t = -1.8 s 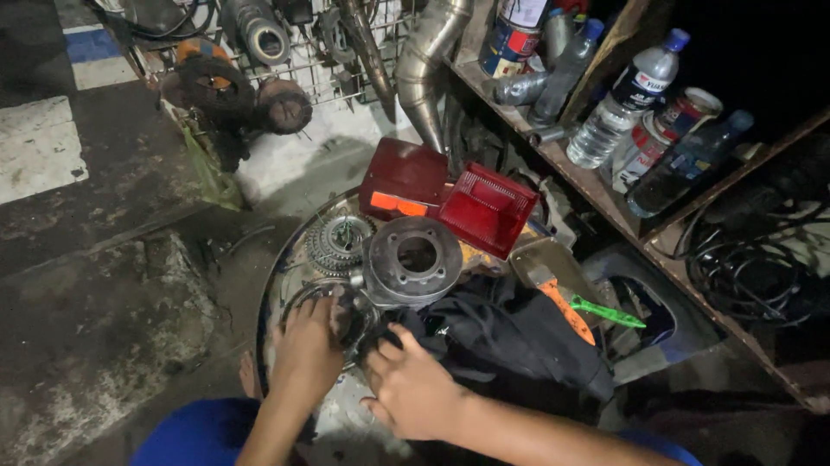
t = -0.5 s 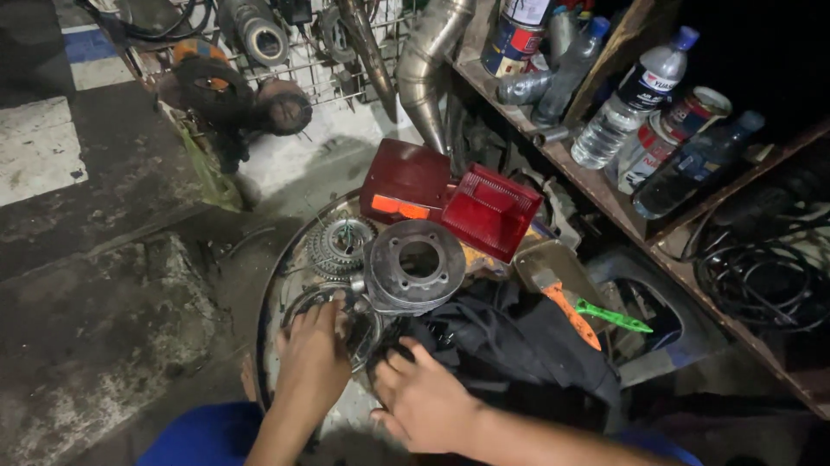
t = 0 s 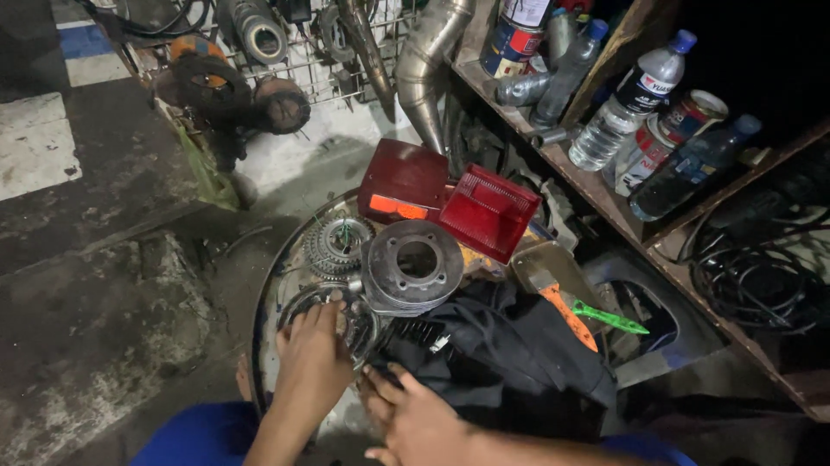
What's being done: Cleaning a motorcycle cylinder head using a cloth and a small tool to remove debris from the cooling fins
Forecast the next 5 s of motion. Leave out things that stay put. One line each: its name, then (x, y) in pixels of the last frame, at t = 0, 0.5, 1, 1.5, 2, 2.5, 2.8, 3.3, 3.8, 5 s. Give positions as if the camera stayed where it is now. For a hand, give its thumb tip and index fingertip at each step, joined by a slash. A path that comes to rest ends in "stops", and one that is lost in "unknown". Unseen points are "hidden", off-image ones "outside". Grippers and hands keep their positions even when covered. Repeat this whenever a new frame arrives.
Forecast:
left hand: (336, 351)/(339, 304) (343, 350)/(349, 310) (346, 352)/(347, 310) (346, 352)/(347, 309) (354, 355)/(365, 321) (355, 357)/(368, 323) (361, 357)/(370, 322) (356, 351)/(372, 328) (357, 353)/(372, 322) (362, 357)/(367, 319)
right hand: (367, 457)/(360, 394) (353, 407)/(371, 372) (367, 449)/(368, 390) (357, 444)/(360, 379) (373, 418)/(369, 361) (366, 445)/(361, 377) (366, 435)/(363, 376) (368, 419)/(373, 386) (371, 411)/(383, 383) (366, 434)/(358, 372)

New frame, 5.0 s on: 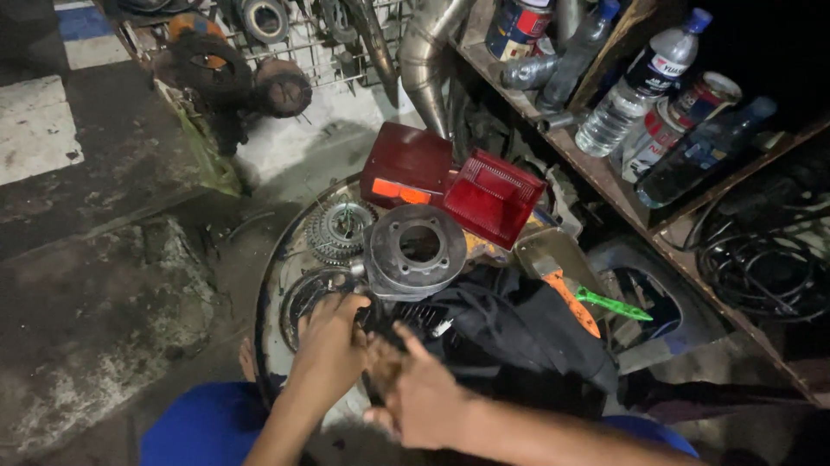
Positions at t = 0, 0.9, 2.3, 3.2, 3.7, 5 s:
left hand: (364, 341)/(369, 304) (356, 337)/(368, 305) (356, 336)/(369, 308) (369, 347)/(385, 317) stops
right hand: (367, 417)/(360, 356) (370, 411)/(371, 366) (402, 444)/(385, 390) (432, 410)/(419, 355) (408, 433)/(392, 381) (400, 435)/(389, 374)

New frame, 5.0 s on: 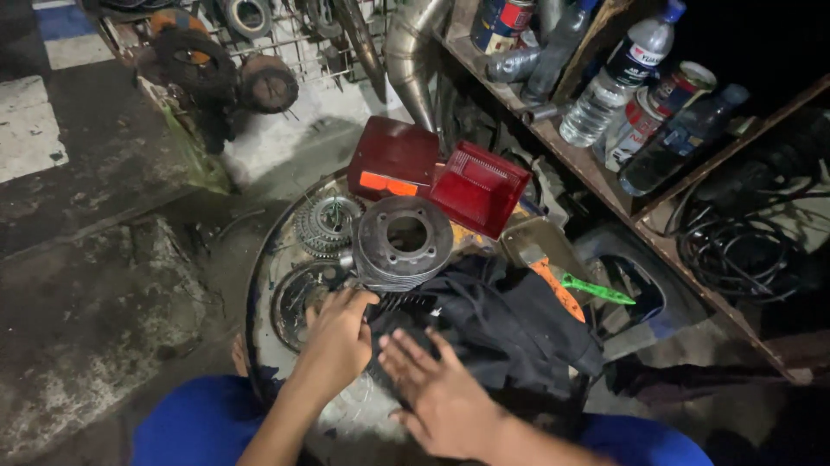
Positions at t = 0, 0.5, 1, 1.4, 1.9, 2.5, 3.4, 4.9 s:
left hand: (357, 335)/(377, 305) (359, 332)/(379, 306) (359, 336)/(380, 309) (359, 336)/(381, 308) (358, 333)/(380, 308) (359, 337)/(379, 308) (363, 338)/(382, 322) (360, 336)/(382, 313)
right hand: (393, 418)/(381, 360) (404, 407)/(384, 357) (409, 396)/(400, 336) (407, 400)/(398, 341) (405, 422)/(390, 360) (423, 432)/(415, 369) (402, 422)/(393, 360) (415, 393)/(401, 342)

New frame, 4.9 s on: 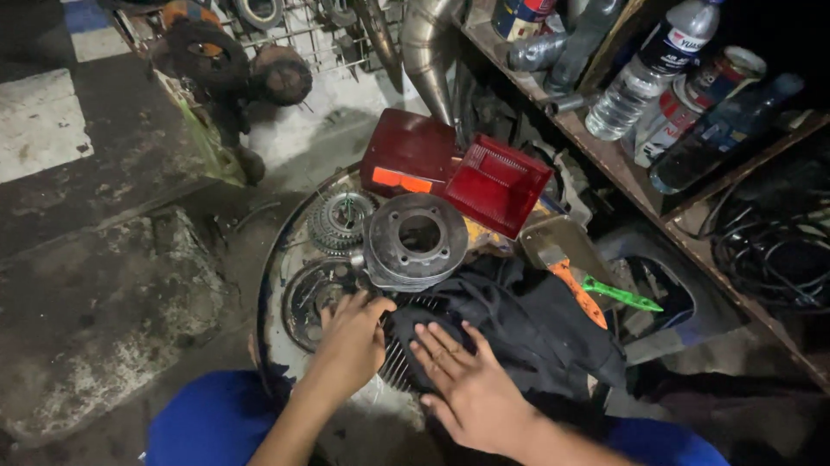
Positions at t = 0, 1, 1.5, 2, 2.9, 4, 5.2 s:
right hand: (424, 400)/(411, 346) (443, 422)/(429, 362) (434, 414)/(428, 352) (412, 438)/(403, 370) (412, 422)/(404, 358) (432, 414)/(424, 353) (418, 427)/(404, 371)

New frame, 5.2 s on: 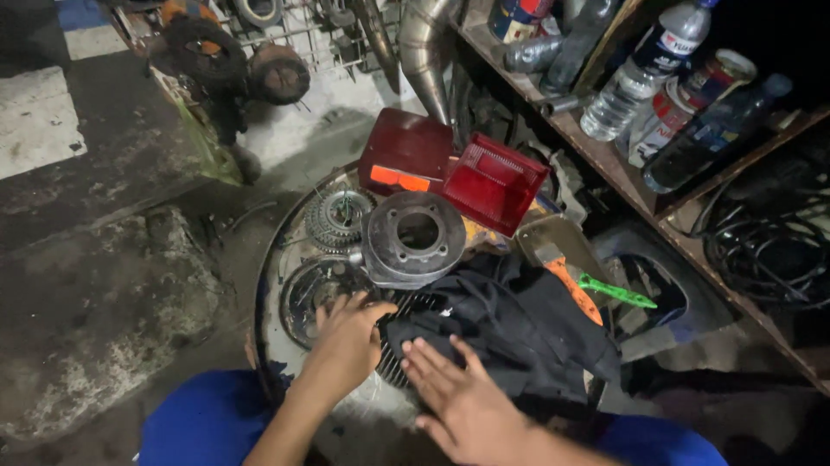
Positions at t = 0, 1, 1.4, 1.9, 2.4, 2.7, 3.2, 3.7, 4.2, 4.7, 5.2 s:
right hand: (417, 423)/(402, 367) (428, 406)/(412, 354) (432, 396)/(425, 340) (420, 424)/(413, 363) (434, 406)/(422, 348) (431, 396)/(424, 339) (415, 430)/(406, 367) (426, 402)/(422, 341) (416, 420)/(407, 357) (426, 421)/(423, 357) (431, 415)/(431, 350)

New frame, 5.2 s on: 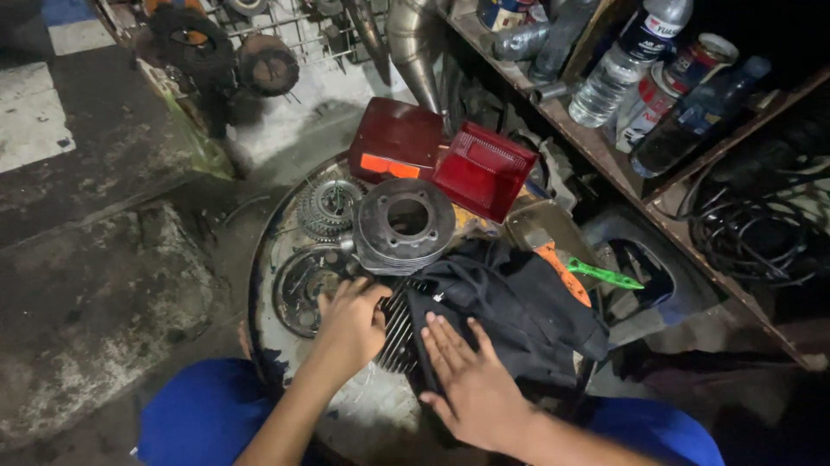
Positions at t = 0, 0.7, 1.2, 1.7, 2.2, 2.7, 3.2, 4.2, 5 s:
left hand: (371, 320)/(389, 304) (378, 318)/(391, 295) (375, 316)/(391, 298) (377, 316)/(389, 292) (374, 315)/(387, 291) (370, 317)/(389, 296) (367, 320)/(392, 299) (371, 314)/(386, 292) (377, 308)/(395, 281)
right hand: (424, 396)/(423, 333) (415, 409)/(408, 342) (421, 381)/(420, 320) (415, 411)/(402, 350) (413, 404)/(411, 338) (419, 385)/(418, 325) (415, 391)/(412, 326) (407, 381)/(420, 312) (412, 406)/(405, 345)

